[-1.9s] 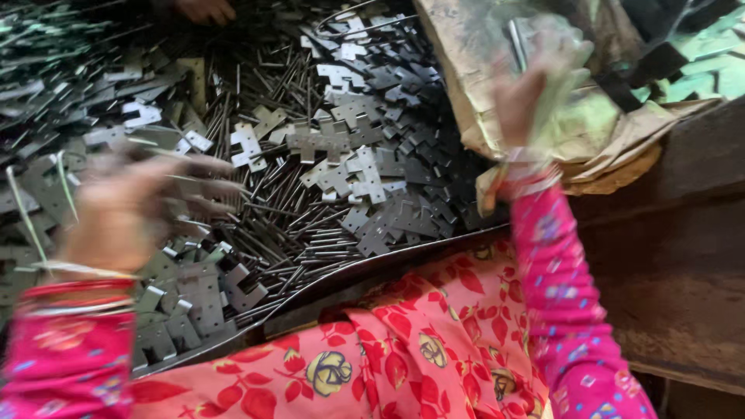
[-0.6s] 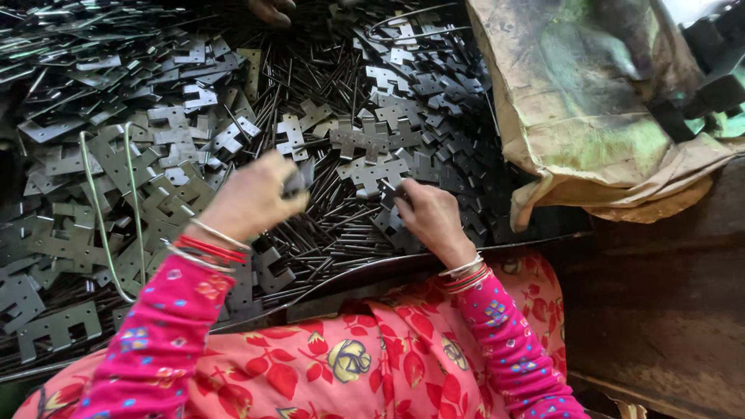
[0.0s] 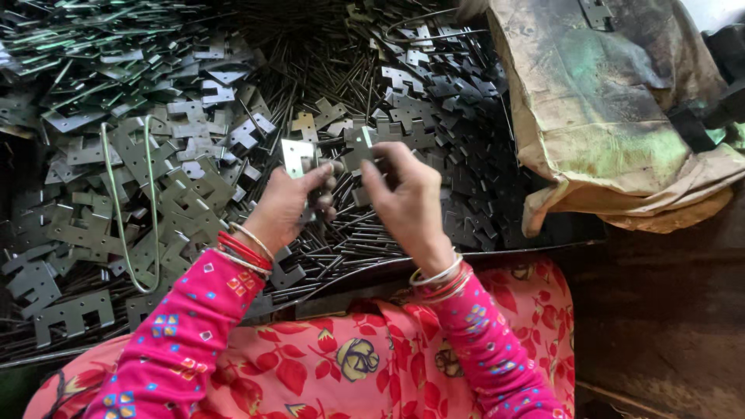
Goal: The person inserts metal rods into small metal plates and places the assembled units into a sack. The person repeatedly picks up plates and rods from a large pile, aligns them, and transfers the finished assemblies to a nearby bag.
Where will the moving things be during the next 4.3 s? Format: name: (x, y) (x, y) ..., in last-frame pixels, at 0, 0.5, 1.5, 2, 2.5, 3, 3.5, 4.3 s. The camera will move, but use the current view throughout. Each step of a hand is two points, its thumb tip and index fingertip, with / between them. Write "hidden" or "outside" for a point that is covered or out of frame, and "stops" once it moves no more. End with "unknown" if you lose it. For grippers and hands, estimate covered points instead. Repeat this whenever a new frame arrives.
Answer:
notched metal hinge plate: (299, 165) (307, 196) (470, 127) (606, 81) (612, 91) (612, 91) hidden hidden
notched metal hinge plate: (360, 149) (326, 196) (489, 123) (624, 87) (627, 94) (627, 94) hidden hidden
notched metal hinge plate: hidden hidden (256, 184) (249, 158) (306, 176) (345, 196) (299, 180) (327, 203)
notched metal hinge plate: hidden hidden hidden hidden (378, 170) (376, 180) (391, 192) (349, 197)
thin metal rod: hidden hidden hidden hidden hidden hidden (313, 185) (343, 189)
left hand: (323, 165)/(336, 167) (303, 166)/(332, 171) (259, 148)/(261, 147) (264, 120)/(276, 130) (334, 193)/(319, 192) (349, 204)/(339, 200) (315, 167)/(328, 169) (331, 173)/(359, 180)
right hand: (366, 162)/(371, 151) (352, 180)/(353, 171) (499, 146)/(500, 138) (598, 90)/(652, 80) (389, 186)/(395, 163) (385, 205)/(397, 168) (391, 217)/(400, 183) (357, 218)/(351, 204)

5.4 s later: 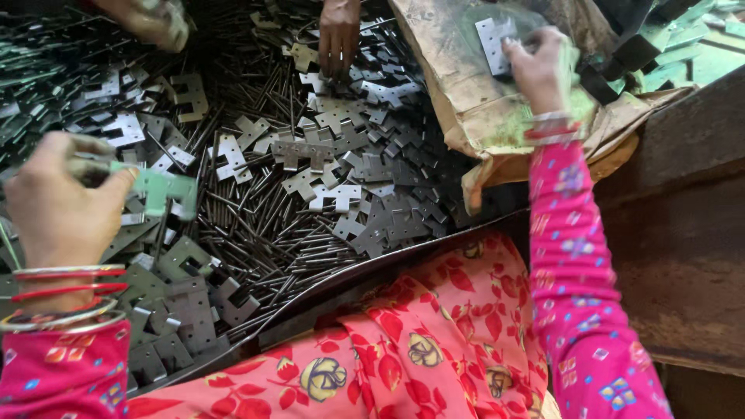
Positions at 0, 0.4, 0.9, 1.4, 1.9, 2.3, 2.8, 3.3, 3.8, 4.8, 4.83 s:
notched metal hinge plate: (157, 190) (231, 208) (201, 217) (195, 211) (189, 202) (142, 206) (249, 220) (280, 216) (498, 49) (515, 72) (515, 72)
notched metal hinge plate: hidden hidden (293, 156) (352, 141) (359, 158) (364, 170) (264, 218) (297, 206) (514, 37) (526, 71) (526, 71)
notched metal hinge plate: hidden hidden hidden hidden hidden hidden hidden hidden (180, 193) (236, 200) (244, 214)
left hand: (132, 176)/(108, 166) (225, 218)/(237, 176) (205, 199)/(194, 184) (234, 263)/(224, 234) (201, 203)/(194, 188) (123, 169)/(157, 170) (258, 233)/(260, 212) (195, 259)/(182, 244) (141, 171)/(161, 175) (248, 213)/(253, 205) (255, 224)/(256, 214)
right hand: (509, 43)/(527, 41) (347, 166)/(353, 154) (310, 174)/(314, 145) (345, 140)/(342, 136) (302, 215)/(298, 210) (355, 153)/(349, 160) (291, 211)/(272, 216) (302, 219)/(293, 207) (507, 33)/(525, 12) (295, 195)/(304, 172) (296, 199)/(305, 174)

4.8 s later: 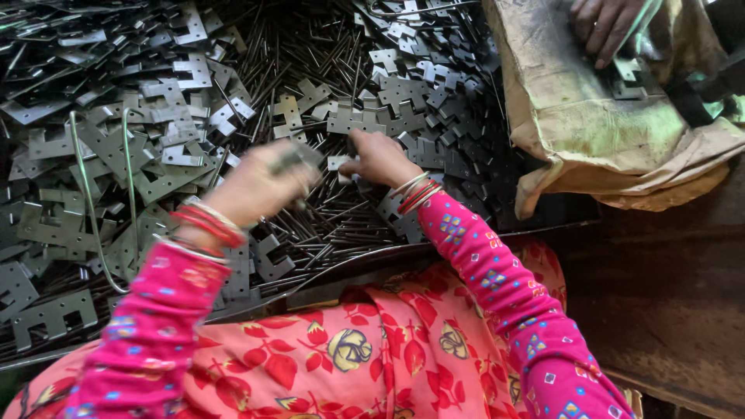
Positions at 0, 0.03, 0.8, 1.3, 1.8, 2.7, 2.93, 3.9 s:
notched metal hinge plate: (297, 159) (300, 176) (324, 210) (234, 121) (297, 183) (338, 190) (355, 188) (601, 53)
notched metal hinge plate: hidden hidden (391, 153) (386, 164) (350, 151) (353, 184) (378, 182) (620, 54)
thin metal rod: hidden hidden hidden (301, 162) (318, 190) (360, 175) (378, 171) hidden
left hand: (305, 175)/(310, 168) (307, 187)/(309, 177) (311, 214)/(310, 203) (271, 142)/(273, 146) (314, 175)/(324, 173) (277, 223)/(271, 220) (283, 221)/(274, 215) (357, 206)/(372, 224)
right hand: (344, 166)/(356, 143) (343, 169)/(356, 146) (396, 163)/(408, 132) (393, 169)/(394, 156) (348, 176)/(352, 157) (355, 203)/(350, 197) (374, 196)/(370, 188) (380, 167)/(389, 150)

